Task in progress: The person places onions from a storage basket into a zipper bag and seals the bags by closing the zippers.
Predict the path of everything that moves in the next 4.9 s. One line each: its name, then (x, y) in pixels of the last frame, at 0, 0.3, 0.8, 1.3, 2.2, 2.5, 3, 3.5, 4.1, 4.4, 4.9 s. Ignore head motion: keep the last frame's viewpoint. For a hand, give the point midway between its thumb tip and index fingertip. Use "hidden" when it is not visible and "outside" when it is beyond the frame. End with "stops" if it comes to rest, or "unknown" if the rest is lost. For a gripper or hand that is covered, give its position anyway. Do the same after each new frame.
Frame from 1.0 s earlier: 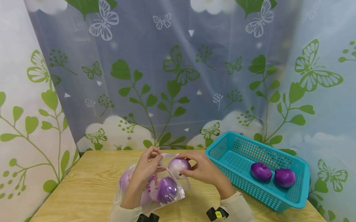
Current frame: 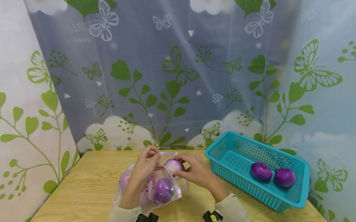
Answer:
pale purple and white onion: (174, 168) (170, 168) (168, 170) (164, 172) (164, 172) (164, 173) (165, 175) (166, 178) (167, 180) stops
right hand: (173, 163) (173, 163) (175, 167) (171, 169) (188, 158) (204, 150) (227, 145) (240, 147) (247, 155) (250, 157) (251, 163)

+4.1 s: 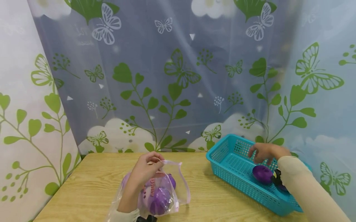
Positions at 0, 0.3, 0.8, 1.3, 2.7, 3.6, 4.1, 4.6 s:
round purple onion: (263, 175) (263, 175) (261, 175) (258, 176) (252, 173) (247, 161) (237, 152) (216, 155)
right hand: (249, 157) (252, 159) (253, 165) (248, 166) (243, 164) (240, 154) (229, 147) (211, 151)

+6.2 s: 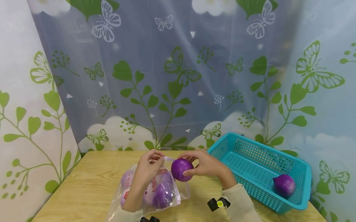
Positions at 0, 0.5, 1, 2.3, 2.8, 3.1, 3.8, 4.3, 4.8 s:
round purple onion: (182, 170) (179, 171) (173, 171) (159, 178) (156, 182) (154, 183) (152, 184) hidden hidden
right hand: (180, 163) (176, 165) (173, 166) (166, 169) (165, 176) (167, 172) (195, 159) (234, 158) (262, 165)

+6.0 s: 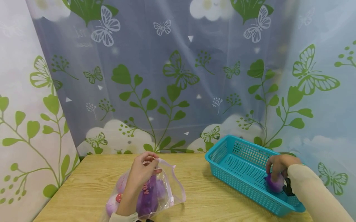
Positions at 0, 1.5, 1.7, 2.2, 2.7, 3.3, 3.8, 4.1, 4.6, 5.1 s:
clear zipper bag: (147, 191) (148, 191) (148, 191) (148, 191) (148, 191) (148, 192) (147, 192) (147, 193) (158, 193) (164, 192)
pointed purple onion: (275, 183) (241, 158) (232, 159) (208, 167) (191, 178) (179, 183) (173, 184) (170, 186) (178, 184) (181, 192)
right hand: (264, 172) (237, 153) (228, 155) (206, 164) (189, 173) (178, 179) (173, 179) (175, 174) (181, 162) (184, 166)

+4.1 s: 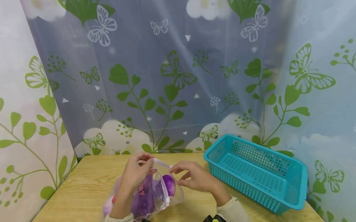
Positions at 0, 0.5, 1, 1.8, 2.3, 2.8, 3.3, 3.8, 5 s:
clear zipper bag: (146, 193) (157, 193) (163, 192) (167, 186) (173, 181) (178, 178) (177, 176) (174, 175) (174, 179)
pointed purple onion: (167, 186) (176, 184) (178, 192) (176, 182) (176, 176) (180, 171) (171, 165) (170, 157) (180, 163)
left hand: (156, 156) (159, 155) (159, 154) (161, 151) (160, 151) (161, 159) (157, 159) (151, 149) (157, 152)
right hand: (174, 174) (179, 162) (182, 165) (191, 151) (197, 147) (202, 144) (202, 145) (206, 146) (201, 149)

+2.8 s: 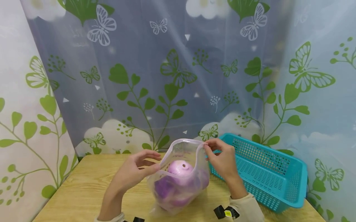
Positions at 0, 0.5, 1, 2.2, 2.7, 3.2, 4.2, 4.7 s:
clear zipper bag: (178, 177) (177, 175) (173, 173) (174, 178) (177, 173) (172, 182) (176, 175) (175, 174)
pointed purple onion: (180, 170) (171, 164) (170, 156) (180, 162) (185, 156) (180, 171) (187, 163) (186, 163)
left hand: (161, 158) (157, 158) (151, 148) (157, 151) (148, 147) (150, 148) (147, 148) (143, 149)
right hand: (202, 143) (202, 144) (206, 145) (201, 148) (207, 144) (195, 154) (208, 144) (193, 137)

